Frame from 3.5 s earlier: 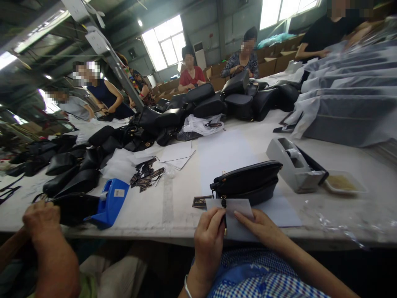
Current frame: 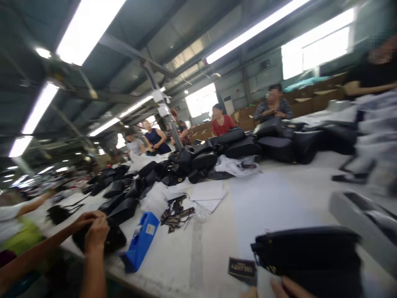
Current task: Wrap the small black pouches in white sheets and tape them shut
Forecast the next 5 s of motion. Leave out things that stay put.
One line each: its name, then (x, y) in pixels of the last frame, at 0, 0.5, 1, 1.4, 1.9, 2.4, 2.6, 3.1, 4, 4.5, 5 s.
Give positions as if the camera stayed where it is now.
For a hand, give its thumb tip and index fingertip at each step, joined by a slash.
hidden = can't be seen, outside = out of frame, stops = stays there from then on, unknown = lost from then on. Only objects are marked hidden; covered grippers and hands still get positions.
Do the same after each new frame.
small white foam sheet: (269, 284) (268, 290) (266, 296) outside outside outside outside outside outside outside outside
piece of clear tape: hidden hidden hidden outside outside (267, 282) (267, 284) (272, 285) (266, 285) hidden hidden

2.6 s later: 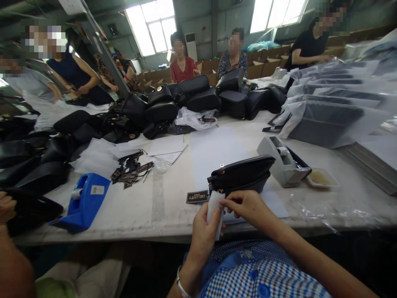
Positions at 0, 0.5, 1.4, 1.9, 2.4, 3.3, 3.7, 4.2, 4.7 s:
piece of clear tape: hidden hidden hidden hidden hidden hidden (304, 175) (263, 208) (220, 221)
left hand: (221, 207)/(221, 210) (220, 206)/(222, 209) (223, 208)/(223, 212) (223, 206)/(224, 209) (222, 225)/(225, 226) (219, 224)/(215, 219) (220, 224)/(214, 220) (222, 224)/(219, 219) (221, 226)/(217, 217)
right hand: (221, 200)/(227, 210) (227, 204)/(222, 206) (219, 200)/(217, 206) (225, 237)/(226, 236) (222, 237)/(223, 243) (316, 162)/(310, 163) (305, 177)/(303, 180) (266, 210)/(263, 212) (220, 219)/(229, 230)

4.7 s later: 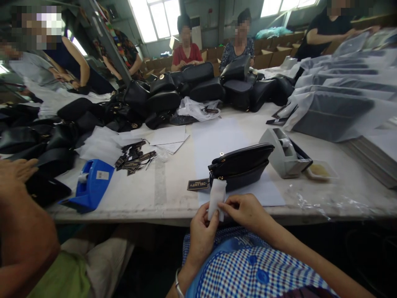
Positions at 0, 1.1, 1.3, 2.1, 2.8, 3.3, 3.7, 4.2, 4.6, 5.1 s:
small black pouch with tag: (242, 166) (242, 166) (242, 166) (241, 169) (221, 140) (223, 141) (223, 141) (231, 163) (234, 164) (234, 165)
small white foam sheet: (217, 199) (218, 198) (219, 198) (213, 187) (193, 150) (194, 175) stops
left hand: (220, 210)/(216, 203) (220, 207)/(206, 195) (222, 207)/(207, 195) (214, 194)/(207, 174) (196, 157)/(197, 147) (213, 199)/(221, 198) (216, 227)/(219, 218) (218, 168)/(211, 154) (224, 171)/(224, 152) (229, 177)/(233, 160)
right hand: (219, 204)/(227, 215) (226, 197)/(218, 190) (218, 200)/(214, 190) (263, 165)/(247, 149) (243, 155)/(229, 148) (254, 194)/(246, 192) (261, 215)/(254, 211) (248, 170)/(251, 157) (276, 168)/(273, 159) (321, 167)/(317, 167)

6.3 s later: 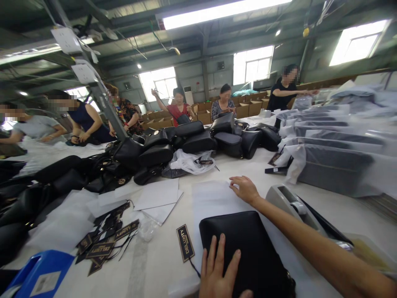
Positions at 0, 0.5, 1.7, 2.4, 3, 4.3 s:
large white tissue sheet: (220, 200) (229, 204) (250, 245) (248, 247) (245, 249) (248, 259)
left hand: (243, 286)/(238, 252) (213, 210)/(217, 211) (252, 296)/(248, 260) (251, 294)/(249, 262) (254, 296)/(249, 262) (234, 244)/(233, 246)
right hand: (232, 185)/(231, 187) (249, 209)/(244, 200) outside outside outside (259, 248)/(265, 249)

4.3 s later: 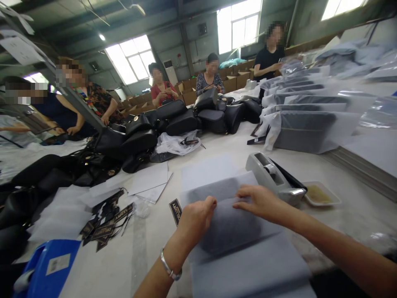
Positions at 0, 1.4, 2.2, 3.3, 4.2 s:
left hand: (212, 205)/(213, 207) (226, 220)/(230, 212) (212, 212)/(212, 211) (206, 203)/(209, 192) (229, 219)/(231, 207)
right hand: (233, 204)/(238, 204) (230, 197)/(230, 194) (234, 197)/(232, 194) (230, 194)/(232, 195) (285, 180)/(284, 183)

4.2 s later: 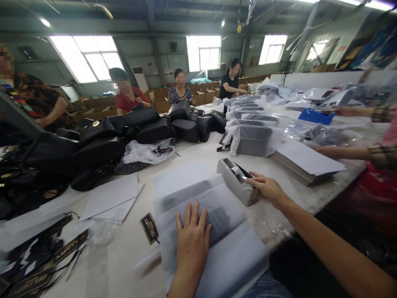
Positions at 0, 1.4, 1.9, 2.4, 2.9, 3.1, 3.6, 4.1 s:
small black pouch with tag: (197, 215) (197, 215) (197, 215) (197, 215) (197, 215) (197, 215) (195, 213) (185, 221)
piece of clear tape: (243, 178) (206, 196) (207, 193) (207, 193) (207, 193) (207, 193) (207, 193) hidden
piece of clear tape: hidden hidden hidden (244, 176) (257, 195) (258, 196) (215, 206) (177, 208)
left hand: (206, 222)/(206, 210) (205, 222)/(206, 209) (204, 221)/(205, 209) (205, 222)/(205, 209) (205, 222)/(205, 209) (205, 222)/(205, 207) (173, 214)/(181, 197) (172, 212)/(167, 195)
right hand: (247, 179)/(246, 182) (208, 197)/(211, 193) (228, 167)/(227, 164) (248, 179)/(247, 180) (259, 195)/(257, 197) (260, 196)/(260, 199) (219, 208)/(219, 211) (180, 209)/(182, 201)

